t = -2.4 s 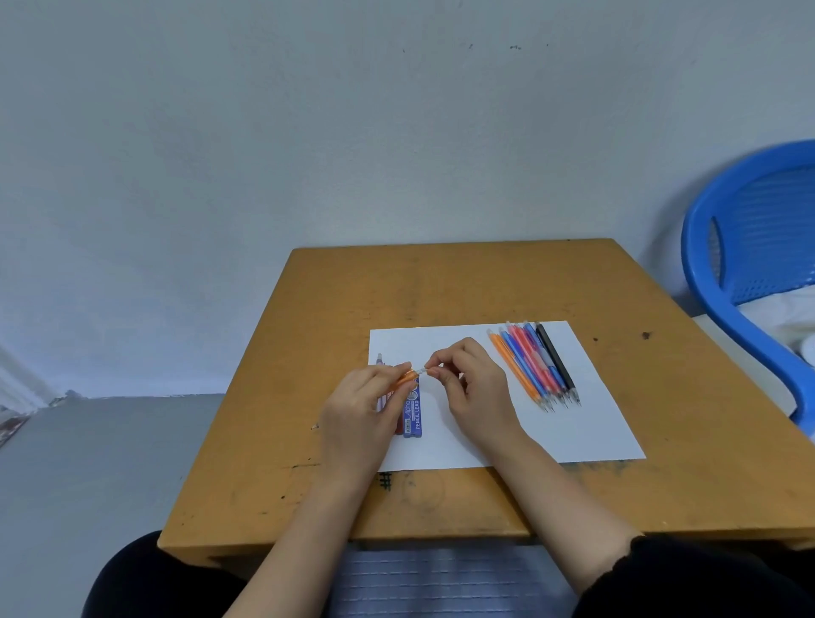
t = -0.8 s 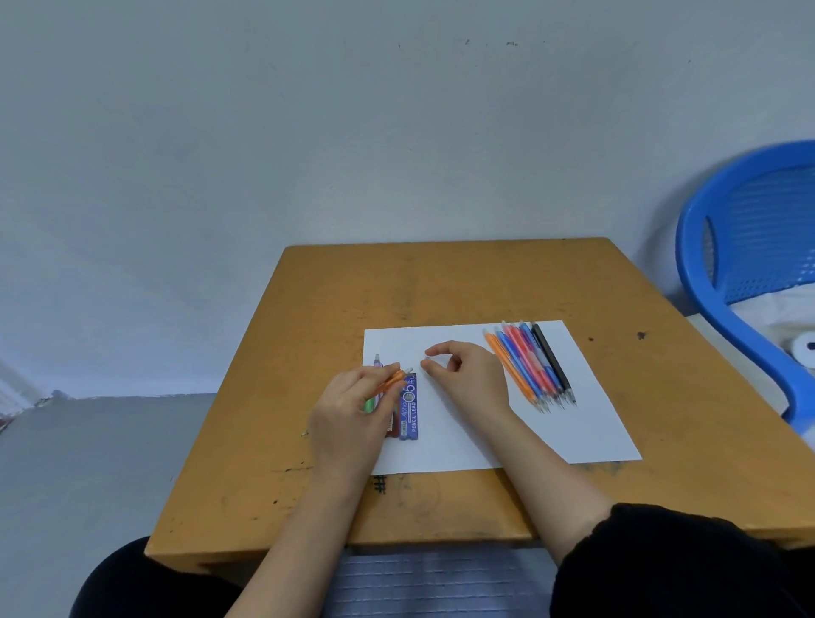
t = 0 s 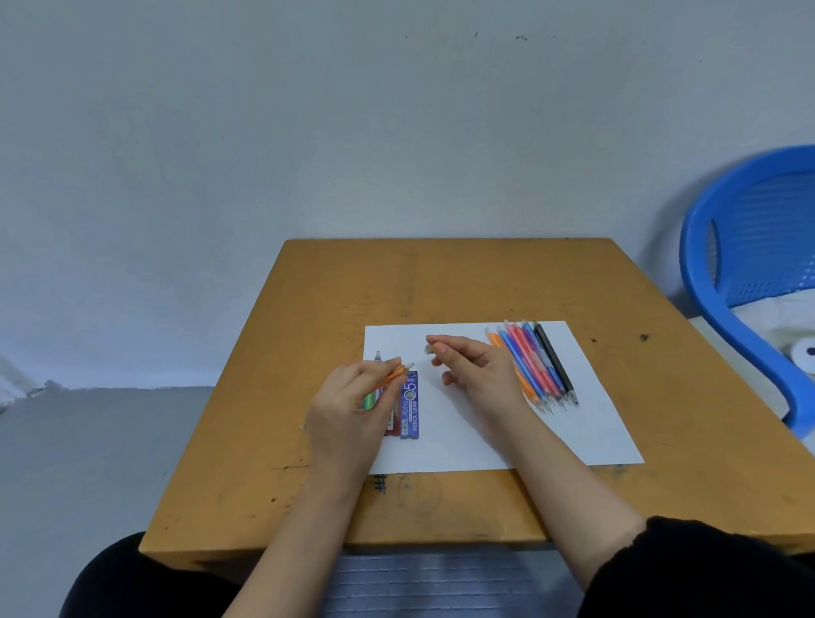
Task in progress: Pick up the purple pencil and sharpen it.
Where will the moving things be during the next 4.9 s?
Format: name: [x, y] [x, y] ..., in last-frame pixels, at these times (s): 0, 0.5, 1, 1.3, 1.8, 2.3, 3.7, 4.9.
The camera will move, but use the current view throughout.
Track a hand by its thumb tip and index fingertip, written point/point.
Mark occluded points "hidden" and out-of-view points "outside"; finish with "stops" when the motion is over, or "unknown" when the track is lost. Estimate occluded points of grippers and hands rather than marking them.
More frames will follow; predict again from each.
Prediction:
orange mechanical pencil: [393, 376] [395, 375] [401, 377] [415, 373] [462, 359] [481, 382] [481, 396] [485, 377]
small silver pencil cap: [428, 349] [415, 363] [417, 366] hidden hidden hidden hidden hidden
left hand: [401, 372]/[397, 357] [402, 374]/[396, 357] [400, 376]/[398, 348] [397, 379]/[402, 358] [433, 391]/[435, 374] [430, 365]/[494, 414] [442, 380]/[496, 434] [448, 400]/[484, 422]
right hand: [435, 347]/[427, 337] [424, 360]/[412, 350] [423, 366]/[414, 360] [423, 369]/[415, 359] [493, 315]/[472, 316] [511, 315]/[503, 340] [514, 332]/[519, 363] [502, 317]/[484, 330]

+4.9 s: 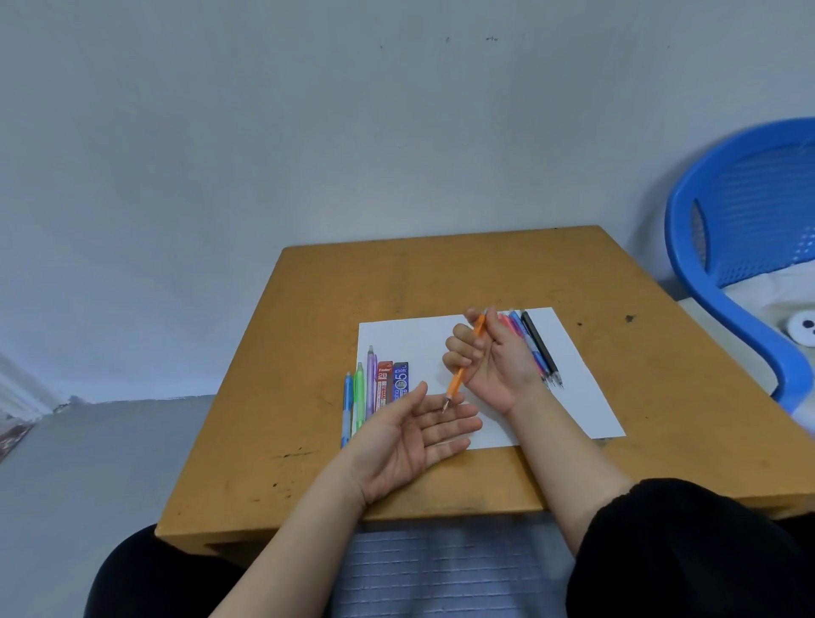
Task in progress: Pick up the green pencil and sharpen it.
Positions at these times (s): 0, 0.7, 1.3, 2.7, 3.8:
orange mechanical pencil: [466, 361] [445, 322] [449, 319] [476, 331] [486, 346]
left hand: [431, 384]/[468, 403] [425, 362]/[439, 372] [320, 368]/[330, 347] [333, 373]/[324, 349] [332, 374]/[324, 350]
right hand: [484, 305]/[465, 317] [440, 335]/[417, 328] [450, 334]/[459, 315] [484, 344]/[477, 336] [423, 348]/[415, 336]

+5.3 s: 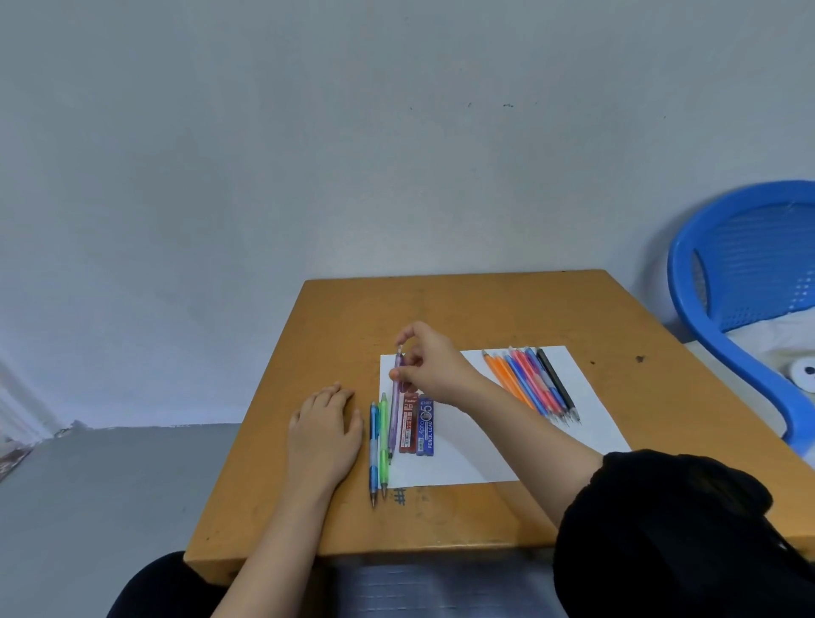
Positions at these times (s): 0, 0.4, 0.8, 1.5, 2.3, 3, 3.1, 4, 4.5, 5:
purple mechanical pencil: [395, 405] [425, 378] [443, 384] [433, 381] [420, 372] [419, 372] [421, 372] [434, 380] [496, 377] [477, 416]
left hand: [357, 402]/[349, 380] [355, 392]/[350, 377] [400, 391]/[403, 382] [413, 398]/[406, 387] [400, 388]/[397, 382] [400, 389]/[397, 384] [400, 389]/[397, 384] [419, 402]/[408, 392] [386, 376]/[372, 364] [387, 392]/[374, 369]
right hand: [390, 371]/[394, 346] [438, 341]/[443, 325] [470, 359]/[473, 353] [467, 359]/[470, 356] [449, 394]/[446, 389] [453, 387]/[453, 364] [466, 373]/[464, 355] [459, 370]/[461, 356] [499, 348]/[498, 337] [469, 376]/[466, 363]

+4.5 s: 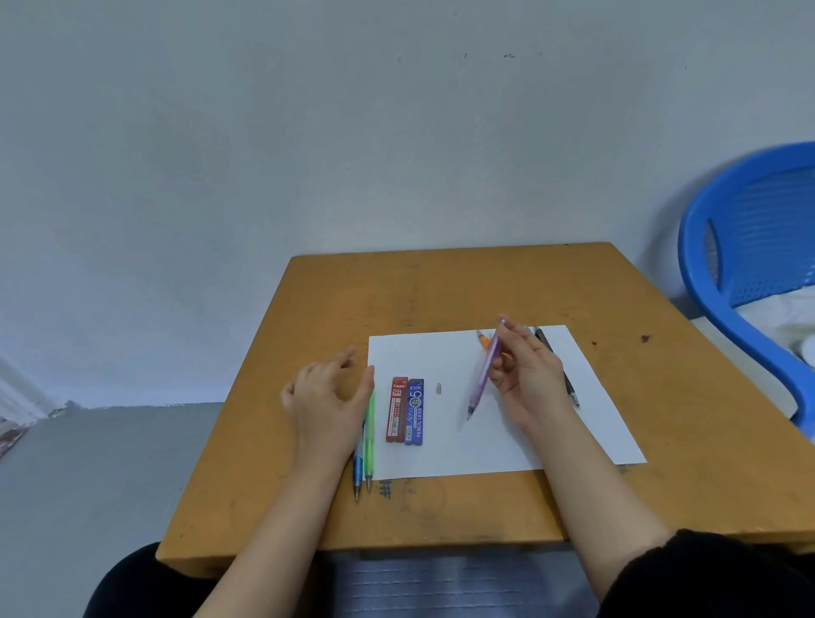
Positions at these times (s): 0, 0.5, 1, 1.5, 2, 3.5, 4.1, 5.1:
purple mechanical pencil: [485, 371] [461, 415] [456, 423] [461, 421] [450, 433] stops
blue lead refill case: [415, 412] [415, 412] [415, 412] [415, 412] [415, 412] [404, 409] [419, 377] [419, 376]
left hand: [371, 362]/[357, 347] [375, 377]/[361, 352] [375, 379]/[365, 360] [374, 379]/[366, 361] [373, 379]/[366, 363] [369, 373]/[368, 362] [412, 396]/[399, 370] [408, 396]/[399, 374]
right hand: [494, 330]/[493, 318] [462, 359]/[460, 345] [458, 368]/[455, 357] [464, 370]/[455, 359] [470, 358]/[456, 349] [398, 389]/[408, 367] [433, 367]/[434, 348] [456, 352]/[439, 347]

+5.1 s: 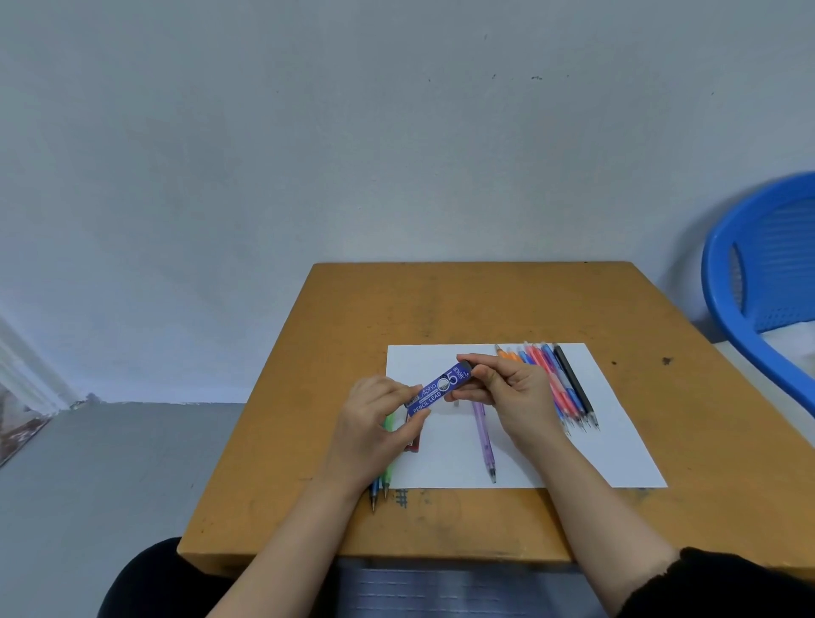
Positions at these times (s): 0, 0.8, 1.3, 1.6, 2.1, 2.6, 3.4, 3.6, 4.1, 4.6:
blue lead refill case: [439, 387] [486, 354] [455, 372] [456, 374] [457, 376] [459, 375] [455, 376] [457, 376] [454, 375] [439, 380]
left hand: [427, 406]/[418, 384] [415, 378]/[421, 358] [345, 357]/[425, 380] [344, 361]/[424, 385] [349, 367]/[422, 387] [346, 365]/[421, 387] [351, 366]/[424, 388] [352, 366]/[424, 389] [374, 370]/[428, 379] [411, 408]/[415, 391]
right hand: [476, 365]/[459, 359] [484, 353]/[478, 333] [474, 372]/[442, 351] [477, 373]/[463, 330] [483, 376]/[461, 345] [480, 377]/[453, 358] [481, 377]/[453, 346] [482, 376]/[452, 363] [481, 372]/[457, 350] [467, 379]/[448, 366]

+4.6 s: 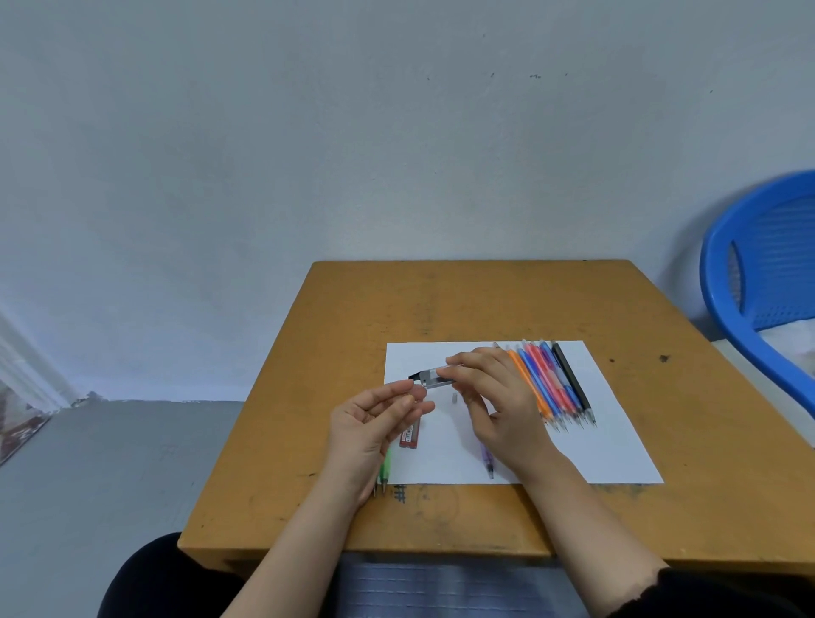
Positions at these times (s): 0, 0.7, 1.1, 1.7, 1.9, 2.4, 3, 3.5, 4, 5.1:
blue lead refill case: [437, 377] [438, 375] [445, 369] [469, 358] [473, 360] [484, 359] [497, 344] [443, 400] [431, 407] [422, 409]
blue mechanical pencil with white band: hidden hidden [375, 471] [363, 441] stops
thin pencil lead: hidden hidden [403, 370] [380, 369] [373, 369] [354, 368] [353, 368] hidden hidden hidden
left hand: [409, 404]/[414, 388] [395, 393]/[400, 382] [375, 377]/[380, 368] [342, 365]/[346, 350] [337, 372]/[338, 355] [356, 378]/[357, 366] [356, 380]/[355, 367] [351, 375]/[350, 364] stops
right hand: [464, 376]/[446, 363] [461, 376]/[447, 361] [466, 373]/[452, 358] [472, 367]/[467, 340] [472, 365]/[471, 331] [473, 363]/[486, 319] [482, 359]/[474, 339] [438, 388]/[433, 354] [427, 408]/[427, 369] [412, 418]/[410, 394]

